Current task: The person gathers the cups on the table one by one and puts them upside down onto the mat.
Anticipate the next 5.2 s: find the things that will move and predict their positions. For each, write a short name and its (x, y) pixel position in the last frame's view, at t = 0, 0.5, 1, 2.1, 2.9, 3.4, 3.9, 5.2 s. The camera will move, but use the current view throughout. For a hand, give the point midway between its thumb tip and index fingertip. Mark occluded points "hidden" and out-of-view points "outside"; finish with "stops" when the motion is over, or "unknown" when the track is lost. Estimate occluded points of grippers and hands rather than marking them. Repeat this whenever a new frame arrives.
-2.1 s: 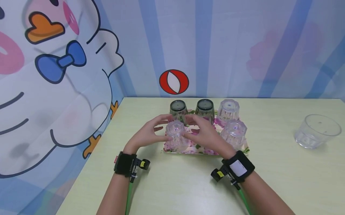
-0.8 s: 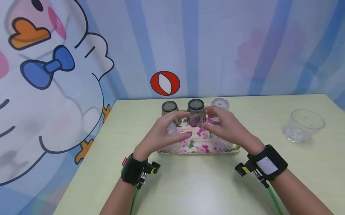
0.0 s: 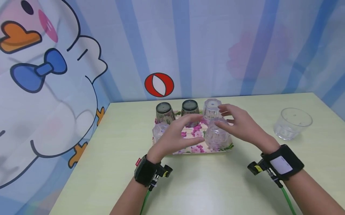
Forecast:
left hand: (201, 127) (214, 130) (231, 132) (264, 134) (278, 127) (280, 120) (279, 113) (276, 110)
right hand: (212, 115) (223, 113) (237, 110) (265, 108) (279, 105) (281, 107) (286, 108) (289, 109)

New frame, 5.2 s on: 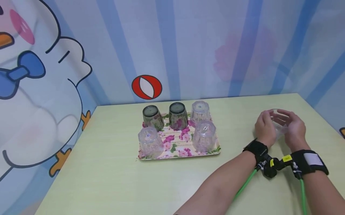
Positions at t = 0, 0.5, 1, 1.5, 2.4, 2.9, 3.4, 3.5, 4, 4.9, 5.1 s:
clear faceted cup: (276, 124) (278, 124) (276, 125) (276, 122) (271, 121) (252, 124) (229, 127) (224, 127) (203, 131) (186, 134) (187, 133)
left hand: (262, 111) (262, 112) (259, 113) (258, 110) (251, 106) (236, 107) (217, 109) (214, 110) (196, 113) (179, 116) (179, 115)
right hand: (274, 110) (277, 111) (275, 113) (276, 110) (273, 106) (254, 108) (234, 110) (230, 110) (210, 113) (192, 115) (194, 115)

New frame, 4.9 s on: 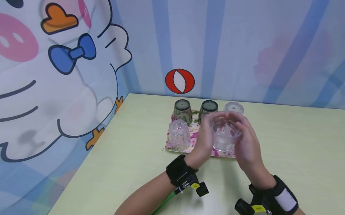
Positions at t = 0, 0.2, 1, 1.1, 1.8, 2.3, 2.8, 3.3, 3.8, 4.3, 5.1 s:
clear faceted cup: (224, 132) (226, 132) (239, 124) (241, 124) (243, 123) (244, 126) (244, 124) (239, 121) (235, 119) (234, 117) (229, 112)
left hand: (215, 114) (215, 113) (227, 116) (231, 121) (235, 127) (235, 129) (233, 128) (228, 122) (222, 115) (217, 111) (211, 102)
right hand: (230, 115) (232, 115) (244, 108) (247, 107) (254, 103) (244, 108) (247, 106) (250, 106) (249, 107) (247, 108) (239, 111)

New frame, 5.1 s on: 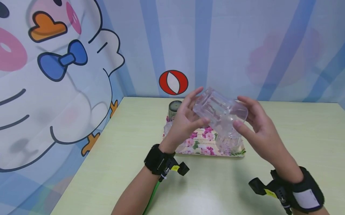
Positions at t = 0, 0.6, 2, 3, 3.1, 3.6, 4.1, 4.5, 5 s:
clear faceted cup: (220, 111) (216, 111) (212, 113) (222, 123) (222, 123) (220, 125) (218, 126) (217, 126) (215, 124)
left hand: (202, 102) (199, 101) (199, 102) (213, 112) (213, 112) (212, 112) (208, 115) (208, 117) (208, 118)
right hand: (230, 109) (224, 113) (216, 117) (221, 115) (221, 115) (220, 116) stops

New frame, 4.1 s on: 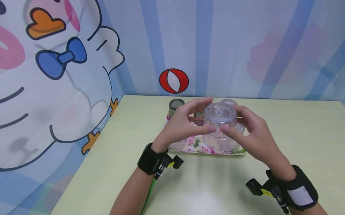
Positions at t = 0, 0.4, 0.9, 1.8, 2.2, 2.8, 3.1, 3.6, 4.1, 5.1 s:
clear faceted cup: (219, 124) (218, 124) (216, 123) (213, 126) (211, 129) (208, 131) (208, 132) (207, 133) stops
left hand: (209, 114) (209, 115) (209, 117) (207, 122) (206, 124) (204, 127) (203, 127) (203, 129) stops
right hand: (219, 117) (218, 117) (220, 115) (214, 121) (212, 123) (210, 127) (210, 127) stops

